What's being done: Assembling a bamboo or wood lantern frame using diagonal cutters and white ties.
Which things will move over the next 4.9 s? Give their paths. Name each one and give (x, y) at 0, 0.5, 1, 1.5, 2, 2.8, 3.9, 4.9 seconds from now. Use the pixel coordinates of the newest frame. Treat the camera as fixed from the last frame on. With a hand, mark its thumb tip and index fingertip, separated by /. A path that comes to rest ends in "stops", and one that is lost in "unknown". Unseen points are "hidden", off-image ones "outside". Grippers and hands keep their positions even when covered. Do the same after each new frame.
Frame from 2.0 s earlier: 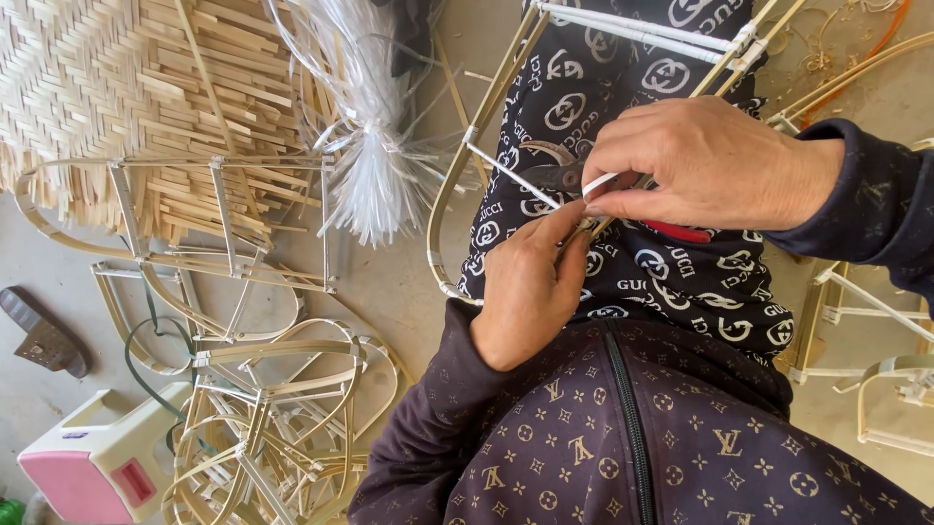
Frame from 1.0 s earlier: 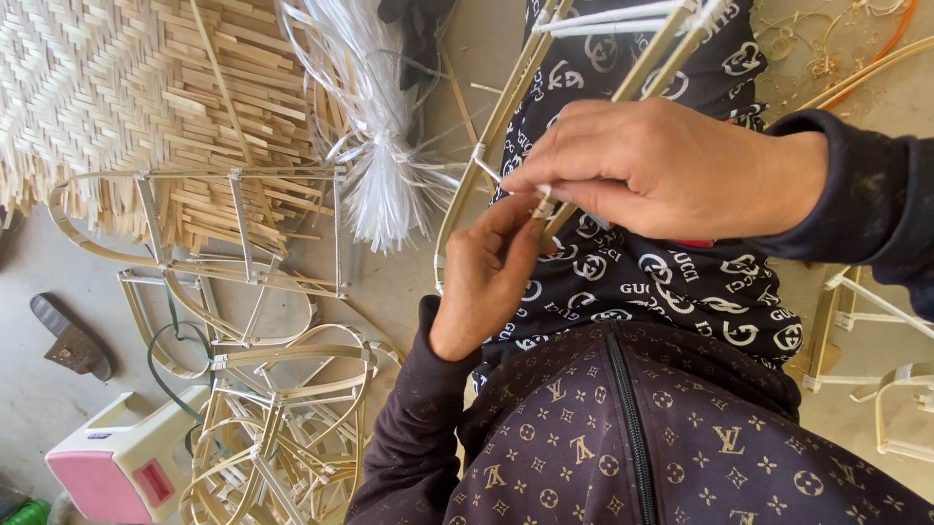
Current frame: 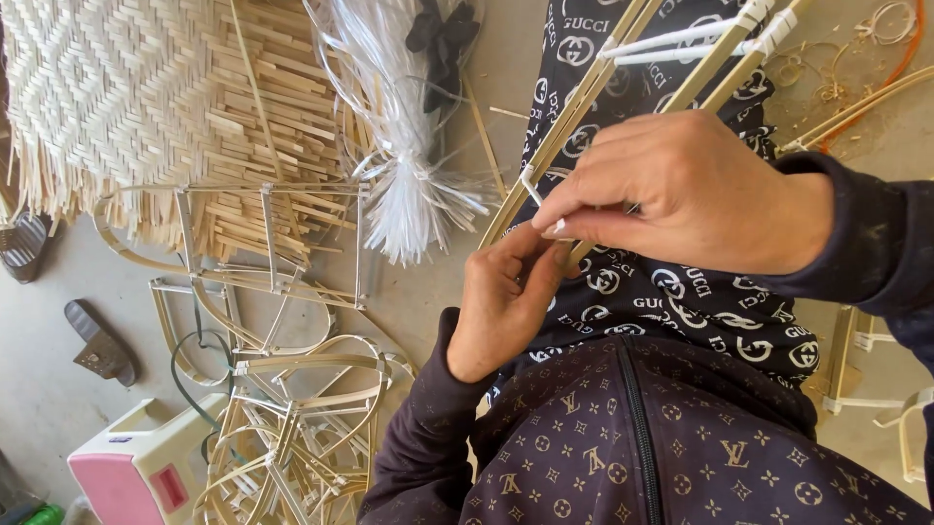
U-shaped bamboo lantern frame: (642, 88) (638, 94) (664, 66) outside outside (739, 16) (725, 30) (795, 143)
green-handled scissors: hidden hidden hidden (812, 257) (768, 258) (818, 316) (868, 304) (833, 286)
white tie strip: (558, 226) (573, 226) (622, 212) (614, 201) (608, 192) (650, 240) (642, 231) (650, 231)
left hand: (563, 252)/(571, 233) (573, 255)/(584, 226) (567, 248)/(576, 216) (487, 198)/(485, 174) (537, 183)/(550, 145) (562, 214)/(606, 169) (568, 215)/(605, 177) (620, 237)/(647, 220)
right hand: (568, 233)/(548, 215) (574, 221)/(568, 200) (615, 195)/(608, 182) (845, 182)/(840, 177) (759, 282)/(778, 252) (796, 354)/(784, 321) (835, 318)/(824, 309) (709, 288)/(656, 288)

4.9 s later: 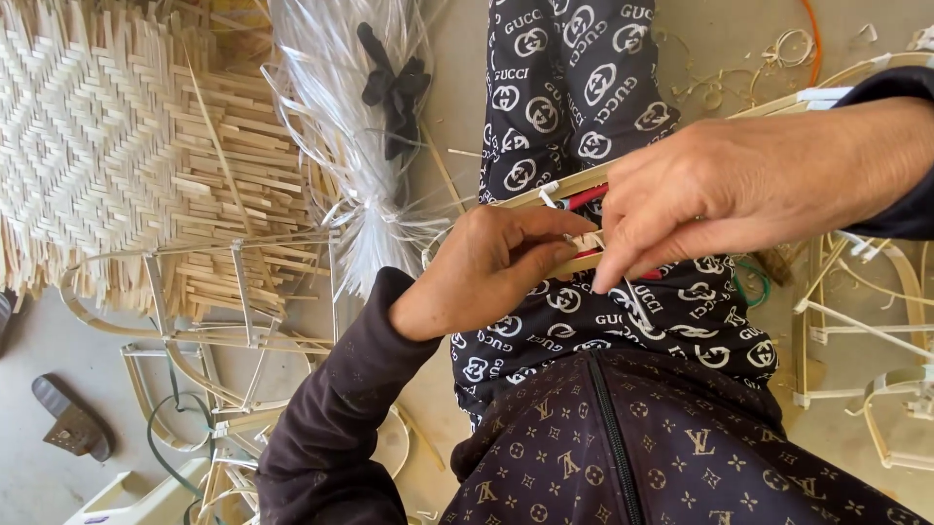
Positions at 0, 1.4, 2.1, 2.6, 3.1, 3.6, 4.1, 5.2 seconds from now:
U-shaped bamboo lantern frame: (700, 153) (711, 147) (721, 151) (725, 148) (734, 139) (734, 141) (737, 139) (738, 147)
white tie strip: (590, 242) (604, 242) (616, 237) (607, 252) (615, 235) (616, 234) (614, 236) (603, 257)
left hand: (566, 251)/(588, 233) (576, 258)/(606, 252) (579, 255)/(608, 242) (584, 258)/(607, 243) (589, 255)/(609, 237) (584, 251)/(609, 235) (589, 254)/(609, 241) (583, 265)/(611, 256)
right hand: (644, 289)/(600, 293) (621, 242)/(635, 238) (624, 248)/(622, 236) (623, 256)/(627, 239) (628, 256)/(639, 227) (628, 258)/(630, 231) (623, 250)/(626, 230) (623, 267)/(623, 242)

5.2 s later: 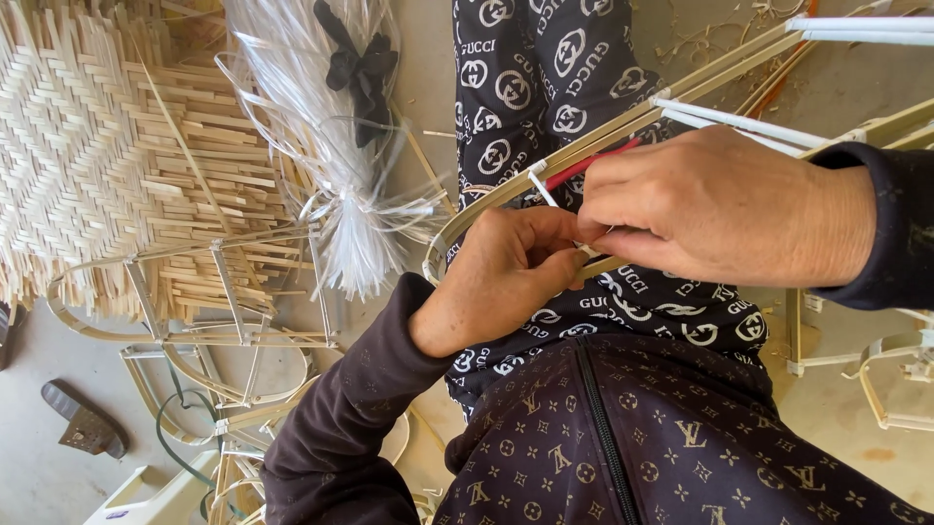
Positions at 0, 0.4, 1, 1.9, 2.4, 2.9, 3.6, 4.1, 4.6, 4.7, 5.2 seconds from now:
U-shaped bamboo lantern frame: (722, 125) (733, 118) (729, 111) (751, 110) (730, 107) (731, 109) (727, 121) (709, 138) (682, 53) (657, 30) (668, 20)
wooden-handled knife: (762, 249) (762, 249) (762, 249) (733, 155) (845, 295) (718, 230) (701, 211) (705, 210) (790, 178) (751, 224) (678, 232)
white tie strip: (587, 248) (605, 222) (581, 199) (592, 191) (597, 187) (608, 191) (616, 206) (613, 236) (548, 158) (521, 138) (498, 141)
left hand: (566, 257)/(595, 246) (576, 254)/(602, 238) (555, 230)/(577, 210) (553, 221)/(578, 191) (570, 211)/(591, 193) (573, 220)/(593, 205) (579, 228)/(605, 211) (584, 251)/(611, 232) (534, 201)/(554, 171) (517, 189)/(536, 155) (496, 188)/(525, 150)
right hand: (607, 259)/(606, 232) (600, 252)/(604, 220) (890, 265)/(837, 258) (728, 142)/(738, 130) (847, 316)/(824, 250) (685, 241)/(689, 207) (679, 235)/(706, 219) (662, 242)/(679, 234) (763, 187)/(704, 183) (704, 245)/(648, 201) (560, 237)/(561, 155)

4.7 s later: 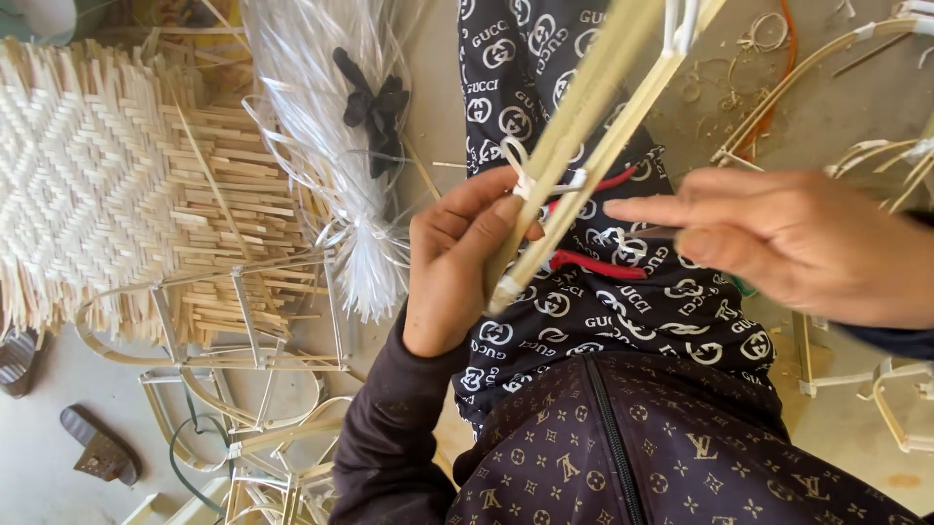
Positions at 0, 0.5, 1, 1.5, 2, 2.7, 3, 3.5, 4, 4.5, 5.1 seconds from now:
U-shaped bamboo lantern frame: (635, 66) (646, 55) (641, 63) (507, 49) (599, 59) (615, 64) (513, 43) (485, 24) (486, 16) outside (404, 1)
wooden-handled knife: (730, 236) (645, 247) (627, 236) (660, 228) (643, 226) (658, 218) (677, 218) (578, 266) (557, 271) (535, 280) (676, 177)
white tie strip: (517, 163) (496, 166) (499, 168) (426, 157) (467, 161) (481, 163) (420, 157) (433, 187) (434, 196) hidden hidden
left hand: (514, 210)/(531, 179) (495, 209)/(522, 174) (502, 212)/(525, 179) (451, 193)/(458, 158) (472, 204)/(491, 167) (487, 205)/(508, 172) (435, 192)/(446, 154) (456, 214)/(453, 185) (462, 228)/(457, 202) (458, 233)/(450, 198) (403, 228)/(398, 202)
right hand: (696, 258)/(640, 218) (555, 253)/(552, 179) (545, 248)/(544, 191) (559, 246)/(553, 210) (522, 246)/(509, 176) (529, 215)/(520, 185) (547, 234)/(542, 194) (516, 243)/(485, 207) (506, 256)/(484, 217) (498, 261)/(485, 214) (647, 194)/(657, 132)

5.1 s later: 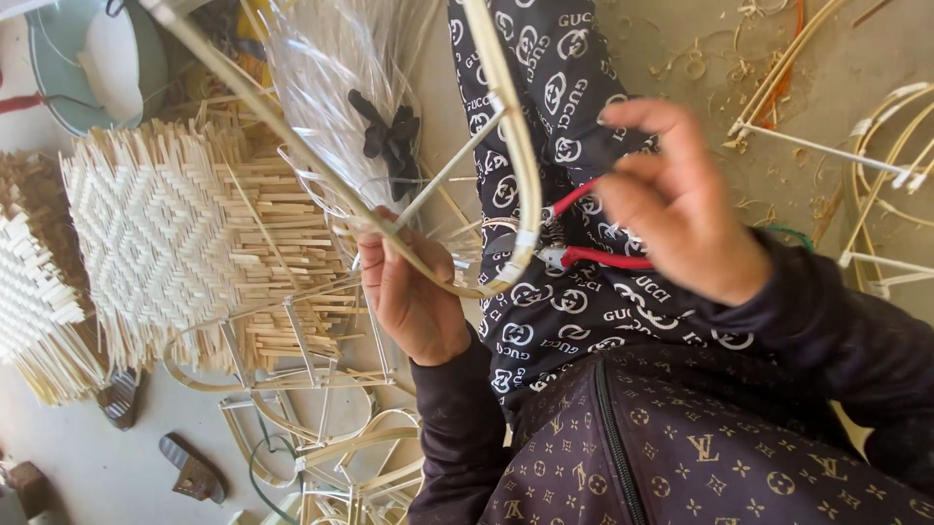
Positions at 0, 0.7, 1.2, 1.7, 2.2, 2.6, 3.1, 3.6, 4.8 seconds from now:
U-shaped bamboo lantern frame: (350, 44) (525, 46) (509, 42) (509, 43) (493, 29) (491, 37) (520, 14) outside (315, 56)
wooden-handled knife: (649, 160) (640, 198) (642, 166) (698, 68) (659, 14) (725, 100) (723, 207) hidden (690, 172)
white tie strip: hidden (488, 157) (469, 129) (469, 117) (445, 115) (492, 170) (521, 200) (530, 188) hidden
left hand: (388, 251)/(380, 228) (490, 189)/(490, 166) (497, 173)/(477, 135) (496, 171)/(478, 127) (476, 170)/(461, 125) (480, 181)/(467, 135) (515, 203)/(496, 157) (528, 203)/(508, 168) (426, 211)/(399, 170)
right hand: (609, 186)/(611, 123) (543, 218)/(517, 130) (531, 186)/(495, 105) (528, 172)/(471, 126) (504, 143)/(450, 140) (581, 204)/(526, 195) (679, 133)/(681, 88) (539, 205)/(545, 203) (787, 273)/(787, 252)

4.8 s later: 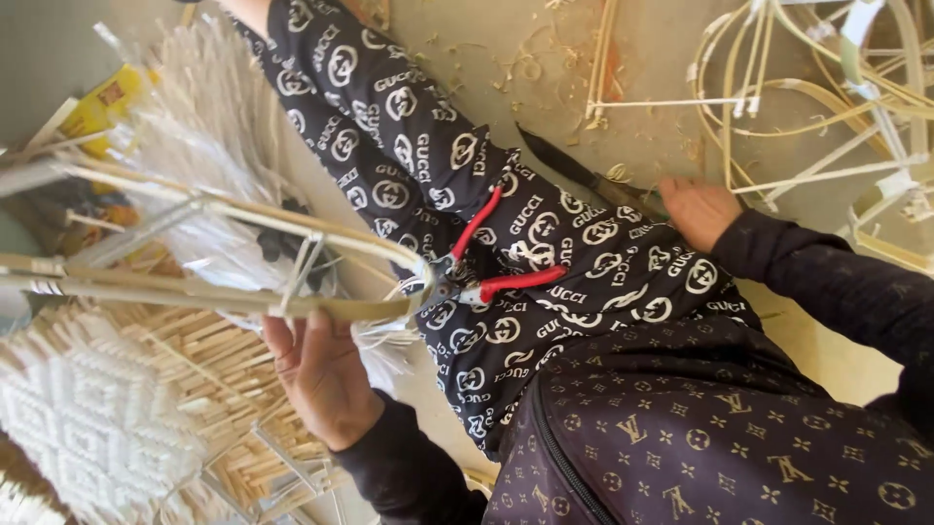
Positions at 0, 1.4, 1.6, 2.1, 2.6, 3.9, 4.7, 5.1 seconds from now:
U-shaped bamboo lantern frame: (139, 241) (168, 232) (127, 255) (130, 244) (325, 124) (313, 194) (356, 177) (369, 152)
green-handled scissors: (657, 204) (521, 307) (535, 304) (597, 195) (629, 207) stops
left hand: (318, 322)/(275, 297) (443, 284)/(379, 261) (415, 284)/(350, 266) (348, 411)/(308, 375) (374, 317)/(360, 276) (351, 299)/(350, 279) (339, 270)/(334, 254) (289, 301)/(278, 287)
right hand: (683, 214)/(674, 197) (509, 328)/(520, 304) (519, 311)/(532, 292) (596, 182)/(605, 164) (457, 182)/(433, 189) unknown

